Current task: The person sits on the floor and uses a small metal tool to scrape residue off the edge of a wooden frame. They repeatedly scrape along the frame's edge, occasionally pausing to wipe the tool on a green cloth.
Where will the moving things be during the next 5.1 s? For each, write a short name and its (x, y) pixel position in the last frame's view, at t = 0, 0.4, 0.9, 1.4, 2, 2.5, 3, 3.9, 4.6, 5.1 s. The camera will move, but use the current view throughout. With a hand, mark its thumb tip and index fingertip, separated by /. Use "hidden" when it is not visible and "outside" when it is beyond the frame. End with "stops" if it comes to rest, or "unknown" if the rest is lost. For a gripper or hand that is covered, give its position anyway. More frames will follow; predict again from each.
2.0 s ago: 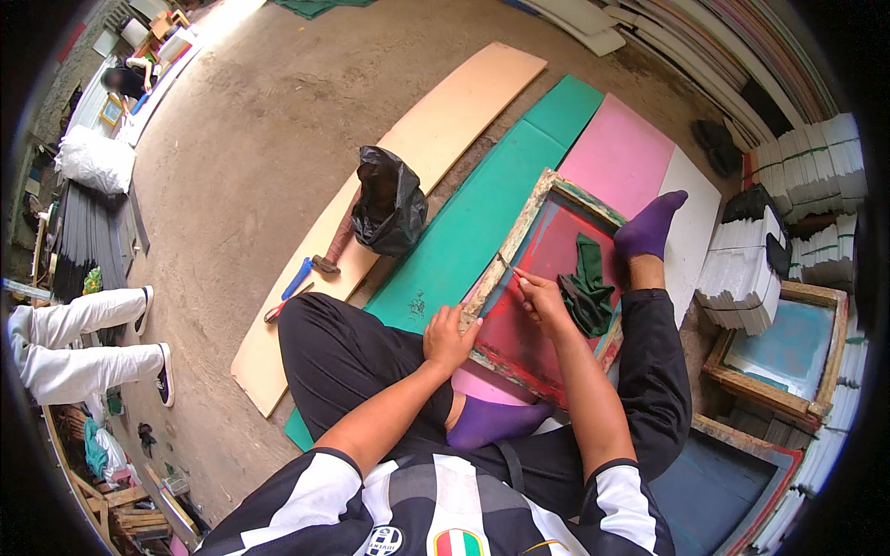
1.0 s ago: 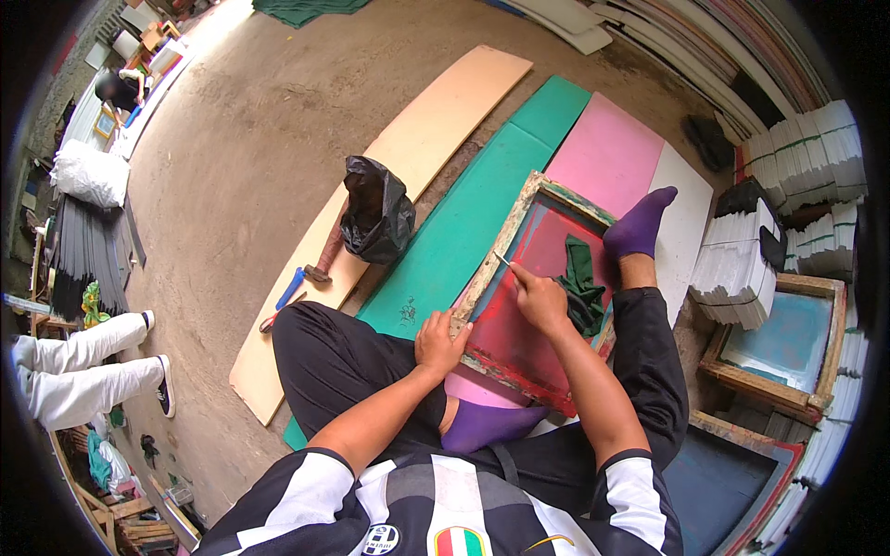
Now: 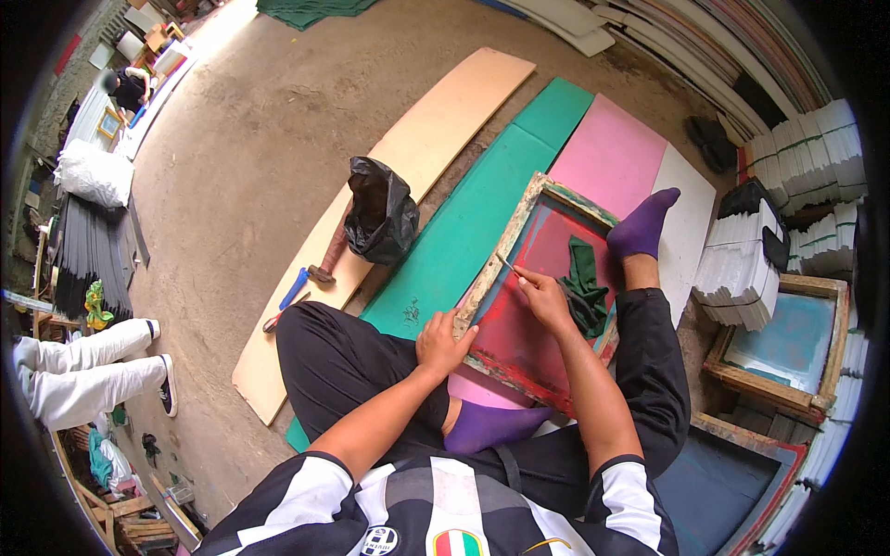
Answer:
small metal scraping tool with red handle: (512, 267) (517, 257) (518, 256) (515, 256) (516, 258) (530, 250) (527, 234) (522, 233) (521, 233) (532, 226)
left hand: (475, 329)/(456, 309) (479, 313)/(467, 292) stops
right hand: (523, 279)/(516, 268) (525, 269)/(522, 258) (526, 271)/(522, 258) (524, 276)/(522, 262) (524, 268)/(522, 255) (536, 261)/(534, 249) (534, 246)/(531, 235) (529, 249)/(530, 236) (532, 237)/(527, 231) (541, 236)/(538, 226)

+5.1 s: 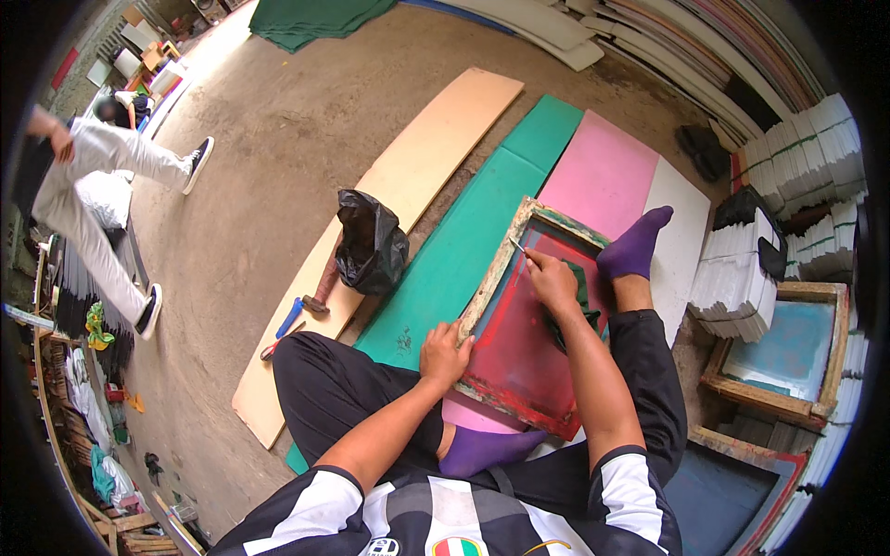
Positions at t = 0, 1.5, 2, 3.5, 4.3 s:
small metal scraping tool with red handle: (523, 250) (532, 240) (527, 240) (523, 239) (531, 232)
right hand: (531, 261)/(529, 250) (539, 251)/(537, 240) (537, 252)/(528, 239) (531, 256)/(528, 242) (540, 243)/(536, 232)

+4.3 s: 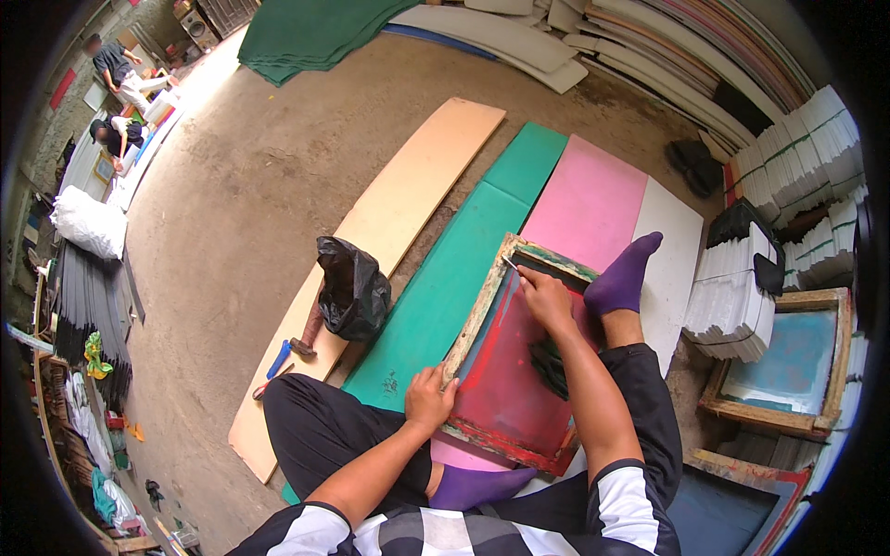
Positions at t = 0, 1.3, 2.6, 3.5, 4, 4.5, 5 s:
small metal scraping tool with red handle: (516, 268) (519, 268) (518, 266) (523, 256) (522, 259) (520, 258) (528, 250)
right hand: (525, 280)/(521, 267) (525, 278)/(520, 266) (529, 268)/(520, 270) (530, 265)/(526, 256) (528, 267)/(525, 256) (528, 270)/(527, 261) (534, 258)/(533, 247)

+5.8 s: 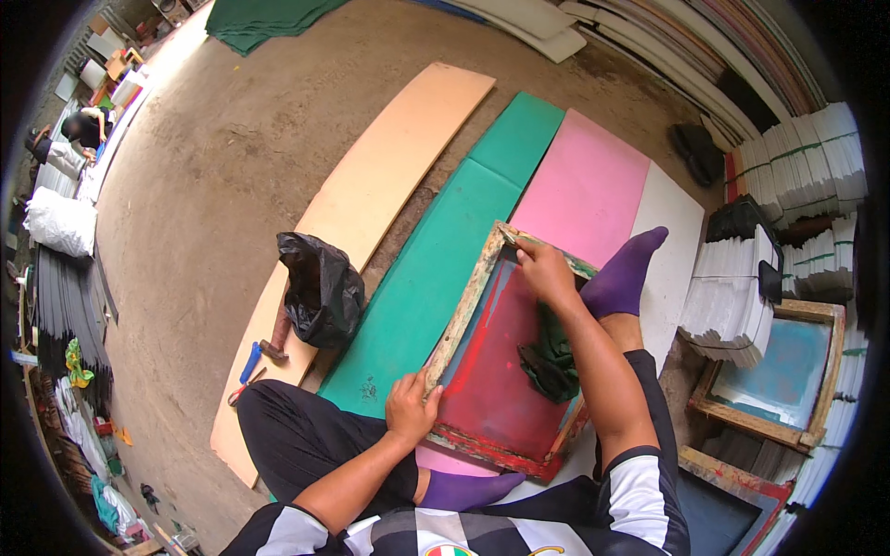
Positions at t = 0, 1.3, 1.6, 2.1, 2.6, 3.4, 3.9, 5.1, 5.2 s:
small metal scraping tool with red handle: (515, 243) (516, 244) (513, 245) (510, 248) (509, 246) (509, 259) (507, 256) (502, 265) (501, 265)
right hand: (518, 250)/(513, 239) (519, 255)/(518, 241) (520, 259)/(519, 246) (515, 258)/(513, 245) (513, 251)/(508, 248) (516, 270)/(513, 252) (514, 276)/(514, 261) (511, 283)/(508, 268) (508, 285)/(508, 270)

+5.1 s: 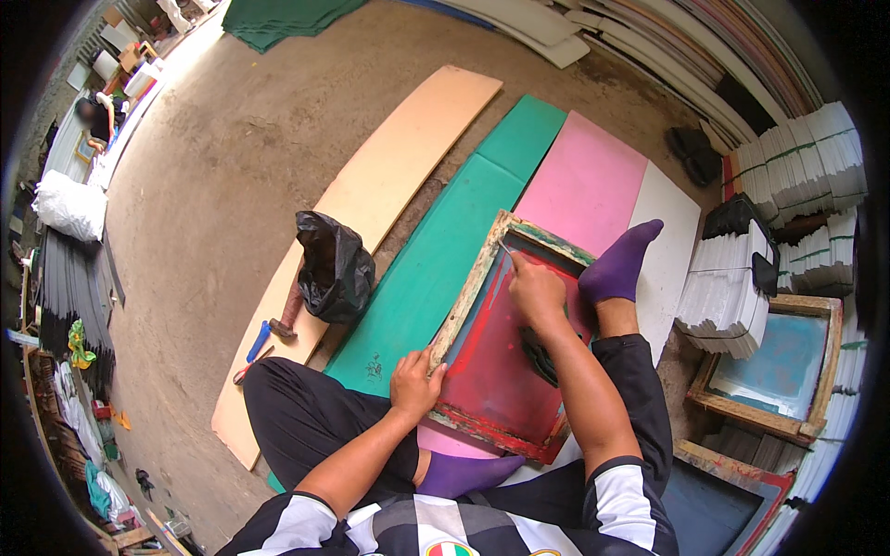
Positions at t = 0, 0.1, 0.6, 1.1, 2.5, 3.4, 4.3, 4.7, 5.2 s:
small metal scraping tool with red handle: (509, 253) (508, 253) (512, 256) (508, 264) (505, 266) (507, 265) (503, 276) stops
right hand: (517, 270)/(514, 257) (514, 272)/(514, 259) (516, 265)/(516, 251) (514, 278)/(514, 265) (511, 283)/(509, 267) (515, 278)/(510, 263) (509, 291)/(508, 276) stops

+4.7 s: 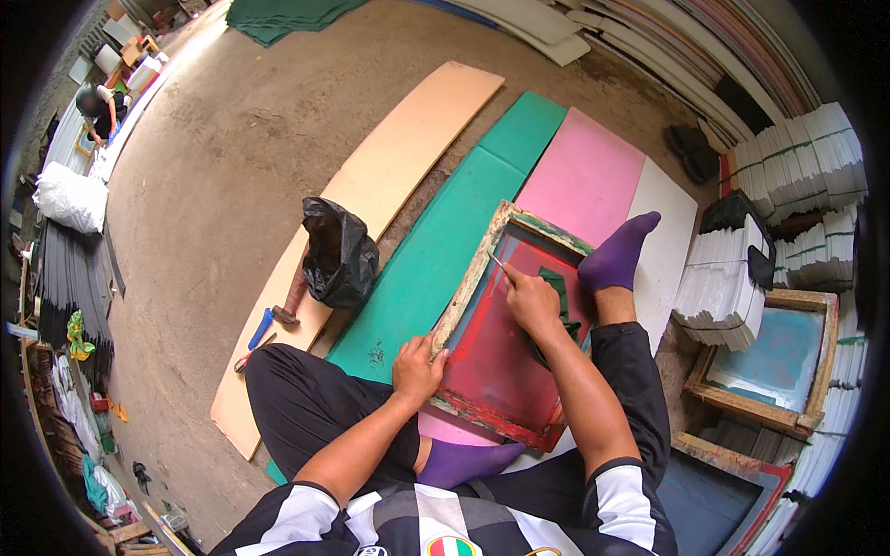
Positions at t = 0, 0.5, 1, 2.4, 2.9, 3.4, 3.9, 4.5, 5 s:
small metal scraping tool with red handle: (502, 265) (503, 267) (500, 274) (495, 288) (494, 287) (490, 286) (486, 298) (486, 295) (483, 308)
right hand: (507, 280)/(507, 267) (507, 279)/(504, 265) (508, 285)/(506, 270) (501, 302)/(499, 288) (500, 300)/(498, 288) (500, 295)/(493, 288) (494, 314)/(493, 301) (492, 310)/(491, 297) (491, 324)/(490, 308)

